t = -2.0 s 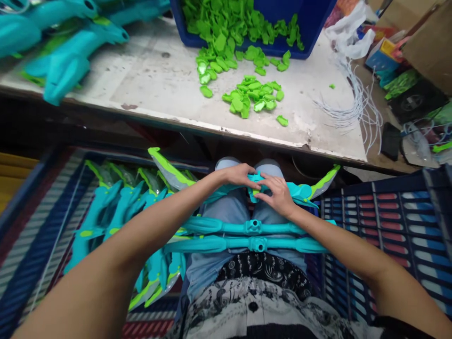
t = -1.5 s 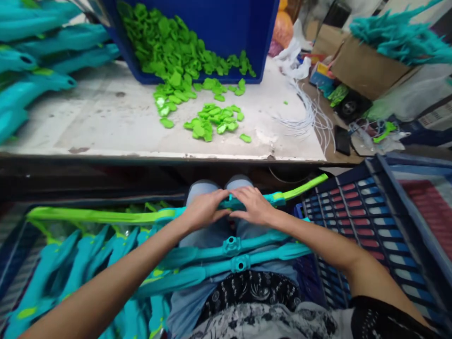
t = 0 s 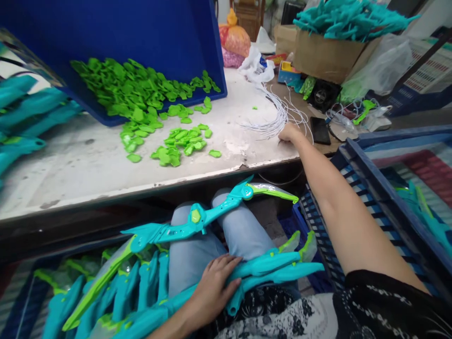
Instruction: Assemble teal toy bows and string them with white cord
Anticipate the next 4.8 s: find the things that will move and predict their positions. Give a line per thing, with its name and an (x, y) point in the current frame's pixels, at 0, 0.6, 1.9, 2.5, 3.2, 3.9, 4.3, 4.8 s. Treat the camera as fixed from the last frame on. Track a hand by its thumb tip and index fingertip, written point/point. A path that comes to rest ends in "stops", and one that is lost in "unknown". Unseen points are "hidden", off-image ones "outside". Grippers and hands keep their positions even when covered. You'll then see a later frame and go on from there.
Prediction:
teal and green toy bow: (196, 219) (196, 219) (193, 222) (195, 220) (217, 209) (210, 212) (210, 212) (210, 222)
teal and green toy bow: (215, 282) (200, 277) stops
teal and green toy bow: (236, 294) (229, 284) stops
white cord: hidden (287, 130) (285, 181) (195, 229) (164, 261) (164, 245) (165, 243) (140, 272)
left hand: (237, 282)/(244, 261) (244, 239)/(247, 234) (294, 209)/(295, 211) unknown

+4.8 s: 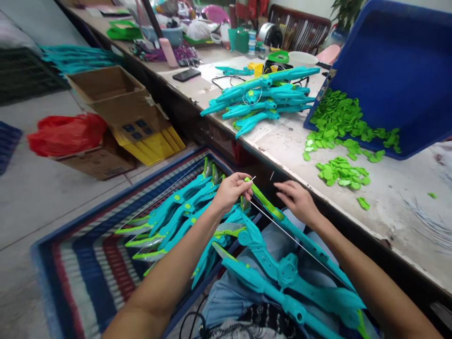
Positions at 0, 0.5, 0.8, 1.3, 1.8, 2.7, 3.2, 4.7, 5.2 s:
teal and green toy bow: (305, 241) (295, 242) (298, 248) (303, 257) (305, 260) (313, 262) (328, 257) hidden (207, 223)
teal and green toy bow: (287, 272) (287, 272) (287, 272) (287, 272) (287, 272) (287, 272) (287, 272) (300, 240) (299, 240)
teal and green toy bow: (297, 313) (297, 313) (297, 313) (297, 313) (297, 313) (297, 313) (297, 313) (297, 313) (297, 290)
white cord: (300, 246) (291, 249) (255, 173) (239, 189) (236, 189) (248, 194) (321, 258) hidden (238, 229)
left hand: (257, 182)/(251, 179) (245, 193)/(242, 192) (245, 190)/(251, 192) (232, 183)/(232, 183) (232, 184)/(230, 187) (243, 198)/(248, 199) (258, 196)/(262, 181) unknown
right hand: (278, 196)/(272, 188) (251, 178)/(254, 182) (267, 157)/(267, 162) (239, 189)/(239, 192) (235, 187)/(228, 180) (248, 192)/(246, 196) (316, 253)/(312, 235) (297, 250)/(307, 226) (303, 297)/(313, 291)

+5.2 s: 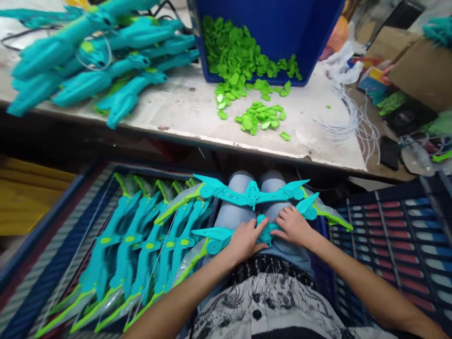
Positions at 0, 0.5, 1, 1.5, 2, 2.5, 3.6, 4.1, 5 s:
teal and green toy bow: (252, 195) (251, 192) (264, 189) (265, 190) (264, 189) (263, 187) (269, 194) stops
green plastic cap: (285, 136) (285, 136) (292, 141) (279, 170) (266, 189) hidden hidden hidden hidden
green plastic cap: hidden hidden hidden hidden hidden hidden (283, 140) (281, 165) (268, 199)
left hand: (265, 247)/(267, 219) (256, 212)/(258, 192) (270, 200)/(269, 181) (267, 184)/(268, 184) (271, 182)/(268, 184) (266, 184)/(266, 178) (274, 189)/(267, 192) (274, 188)/(268, 192) (272, 194)/(264, 192)
right hand: (270, 233)/(276, 223) (288, 149)/(286, 145) (294, 138)/(295, 142) (281, 173)/(277, 169) (266, 192)/(264, 189) (264, 180)/(262, 172) (286, 147)/(282, 148) (281, 171)/(277, 166) (266, 200)/(269, 185)

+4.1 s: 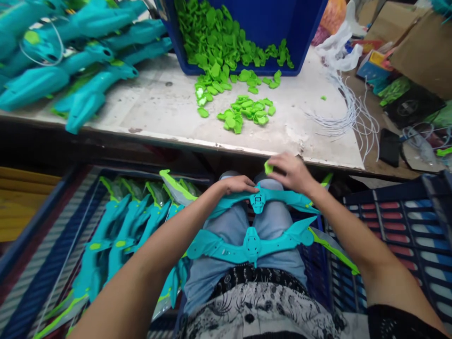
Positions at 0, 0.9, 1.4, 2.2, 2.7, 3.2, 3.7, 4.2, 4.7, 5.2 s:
teal and green toy bow: (258, 199) (257, 199) (257, 199) (251, 190) stops
teal and green toy bow: (251, 245) (251, 245) (251, 245) (251, 243) (257, 237) stops
green plastic cap: hidden hidden (255, 210) (251, 186) stops
green plastic cap: (268, 168) (257, 203) hidden hidden hidden hidden hidden hidden hidden hidden
green plastic cap: hidden hidden hidden (270, 122) (264, 198) (257, 241) (257, 241) hidden hidden hidden
green plastic cap: hidden hidden hidden hidden hidden hidden hidden (263, 117) (278, 145) (260, 217)
left hand: (262, 193)/(257, 196) (260, 198)/(253, 195) (258, 205)/(252, 199) (248, 230)/(247, 216) (257, 232)/(255, 229) (261, 233)/(257, 231) (257, 235)/(256, 223) (250, 248)/(258, 224) (259, 238)/(251, 232) (260, 231)/(255, 233)
right hand: (268, 175)/(264, 168) (255, 204)/(259, 187) (259, 207)/(256, 194) (271, 127)/(268, 122) (265, 201)/(263, 194) (257, 246)/(255, 241) (255, 241)/(254, 222) (261, 118)/(258, 114) (276, 150)/(275, 144) (262, 217)/(260, 210)

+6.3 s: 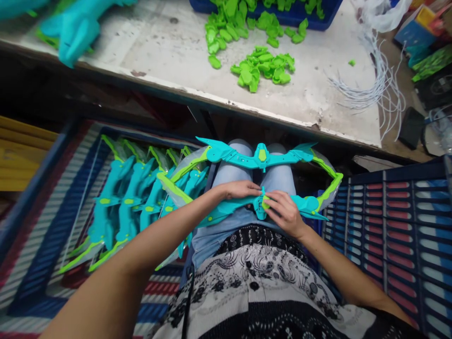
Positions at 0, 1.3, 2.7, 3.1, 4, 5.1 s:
teal and green toy bow: (262, 158) (262, 158) (262, 158) (262, 158) (248, 159) (245, 161)
teal and green toy bow: (261, 205) (262, 204) (261, 189) (258, 191) (256, 195) (256, 195)
green plastic cap: (266, 202) (271, 195) (258, 191) stops
left hand: (264, 196)/(260, 199) (267, 197)/(262, 200) (255, 201)/(271, 195) (251, 200)/(267, 194) (254, 172)/(256, 160) (256, 164)/(253, 154)
right hand: (268, 209)/(260, 201) (272, 200)/(269, 193) (277, 197)/(271, 182) (271, 198)/(266, 184) (315, 129)/(309, 127) (376, 146)/(378, 145)

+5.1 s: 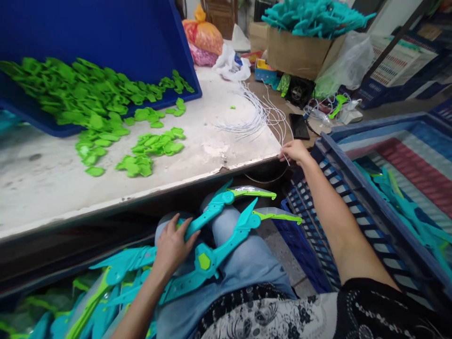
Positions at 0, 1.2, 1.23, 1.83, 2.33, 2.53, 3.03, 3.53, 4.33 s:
white cord: (282, 141) (287, 195) (288, 195) (292, 193) (287, 194) (288, 195) (280, 250) (248, 276) (255, 269)
white cord: (284, 132) (285, 170) (285, 171) (286, 170) (283, 170) (284, 168) (280, 173) (281, 180) (301, 164)
left hand: (195, 228)/(190, 219) (300, 234)/(300, 241) (300, 235)/(301, 241) (295, 229)/(299, 228) (297, 229)/(300, 229) (299, 228)/(301, 230) (253, 274)/(244, 292) outside (251, 210)/(253, 209)
right hand: (281, 152)/(280, 152) (298, 231)/(296, 230) (299, 230)/(298, 230) (304, 224)/(301, 225) (301, 226)/(298, 226) (304, 226)/(299, 226) (301, 226)/(299, 226) (302, 233)/(303, 233) (275, 195)/(273, 197)

